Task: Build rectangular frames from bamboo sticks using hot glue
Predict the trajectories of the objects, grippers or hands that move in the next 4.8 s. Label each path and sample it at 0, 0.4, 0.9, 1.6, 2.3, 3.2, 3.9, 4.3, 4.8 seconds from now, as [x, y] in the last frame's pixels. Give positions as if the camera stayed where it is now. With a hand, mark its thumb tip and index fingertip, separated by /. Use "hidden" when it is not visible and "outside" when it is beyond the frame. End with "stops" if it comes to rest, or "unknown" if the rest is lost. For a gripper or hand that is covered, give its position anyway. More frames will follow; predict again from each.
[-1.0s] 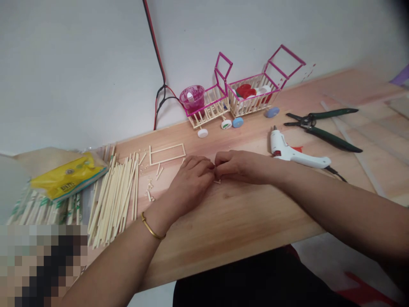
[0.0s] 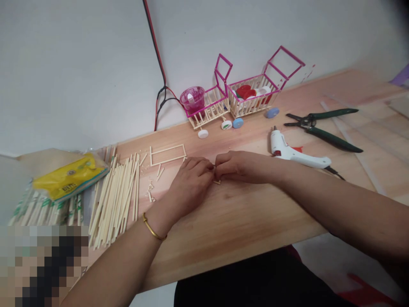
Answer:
right hand: [222, 179]/[220, 185] [223, 179]/[219, 185] [225, 174]/[220, 178] [223, 182]/[218, 183] [227, 172]/[229, 178] [225, 179]/[225, 182] [229, 173]/[225, 177] [224, 175]/[230, 180] [226, 180]/[223, 184]

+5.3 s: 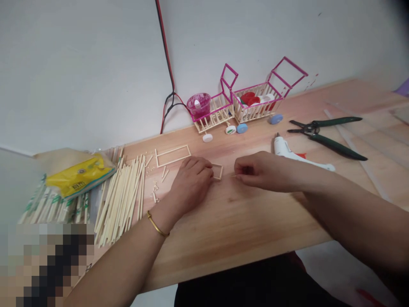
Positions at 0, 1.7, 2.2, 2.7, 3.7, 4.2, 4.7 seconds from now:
right hand: [242, 177]/[244, 180] [287, 133]/[281, 158] [250, 141]/[256, 160] [230, 167]/[227, 171] [223, 178]/[222, 178] [229, 166]/[229, 167] [226, 169]/[226, 168]

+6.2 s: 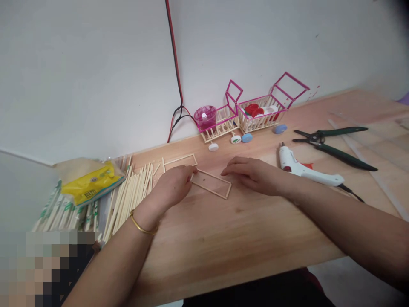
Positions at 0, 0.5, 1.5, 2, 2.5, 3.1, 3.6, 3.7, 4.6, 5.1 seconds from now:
left hand: [187, 181]/[197, 175] [218, 192]/[220, 195] [212, 193]/[214, 198] [229, 198]/[223, 195] [229, 200]/[223, 195] [226, 195]/[222, 192] [225, 194]/[221, 192] [225, 195]/[221, 192] [225, 194]/[224, 189] [229, 207]/[225, 191]
right hand: [237, 176]/[222, 177] [228, 179]/[219, 186] [232, 181]/[225, 186] [233, 181]/[229, 183] [200, 166]/[193, 167] [204, 170]/[197, 169] stops

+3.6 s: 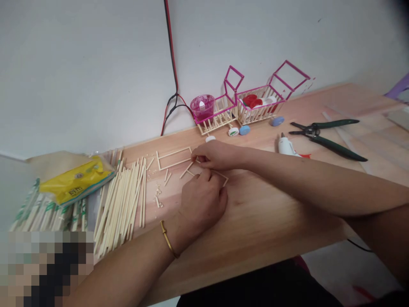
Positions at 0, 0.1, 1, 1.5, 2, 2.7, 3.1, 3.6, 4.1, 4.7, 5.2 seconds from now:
white hot glue gun: [289, 151] [289, 151] [289, 151] [289, 151] [289, 151] [289, 151] [295, 159] [297, 153] [281, 174] [274, 167] [271, 172]
left hand: [223, 188]/[219, 186] [223, 188]/[219, 186] [223, 188]/[222, 183] [227, 200]/[223, 184] [219, 187]/[224, 184] [216, 188]/[222, 184] [217, 189]/[223, 181] [217, 187]/[216, 186] [225, 188]/[218, 189] stops
right hand: [201, 164]/[194, 163] [202, 164]/[194, 163] [202, 164]/[194, 163] [202, 162]/[196, 164] [201, 160]/[194, 162] [245, 155]/[236, 152] [304, 168]/[297, 152] [292, 166]/[287, 151] [272, 187]/[266, 189] [262, 178]/[268, 189] [260, 183]/[269, 192]

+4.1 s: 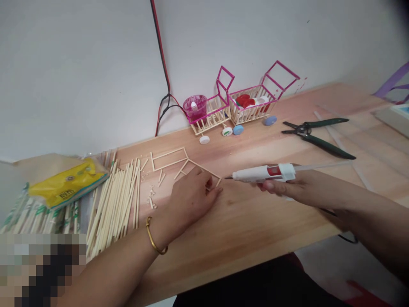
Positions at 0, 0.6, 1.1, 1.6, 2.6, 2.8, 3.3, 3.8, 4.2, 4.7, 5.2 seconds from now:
white hot glue gun: [272, 173] [264, 166] [262, 171] [259, 171] [273, 158] [276, 155] [274, 150] stops
left hand: [218, 188]/[212, 189] [222, 189]/[215, 186] [221, 189]/[217, 182] [219, 189]/[217, 183] [217, 187]/[213, 187] [217, 189]/[213, 187] [218, 188]/[211, 189] [217, 186]/[211, 189] [215, 186]/[211, 189] [215, 186]/[211, 189] [216, 181]/[211, 185]
right hand: [262, 187]/[258, 188] [253, 177]/[259, 188] [252, 183]/[260, 191] [251, 182]/[263, 191] unknown

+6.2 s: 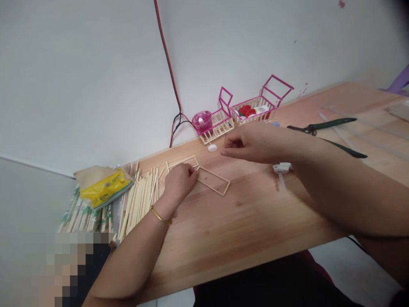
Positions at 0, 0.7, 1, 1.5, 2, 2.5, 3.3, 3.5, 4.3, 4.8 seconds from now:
rectangular bamboo stick frame: [212, 181] [216, 178] [217, 176] [205, 136] [211, 153] [210, 160] [219, 165] [218, 167] [195, 172] [213, 181]
left hand: [196, 171]/[194, 177] [199, 167]/[195, 172] [178, 148]/[189, 157] [183, 157]/[198, 159] [206, 173]/[205, 168] [201, 168]/[200, 169] [205, 176]/[191, 150] [209, 182]/[196, 151] [213, 184]/[205, 153] [229, 196]/[225, 162]
right hand: [224, 152]/[239, 155] [212, 169]/[210, 166] [210, 164]/[215, 170] [214, 125]/[213, 130] [223, 154]/[219, 156] [229, 147]/[225, 153] [227, 151]/[225, 159] [225, 154]/[224, 161] [230, 153]/[229, 152] [226, 182]/[230, 191]

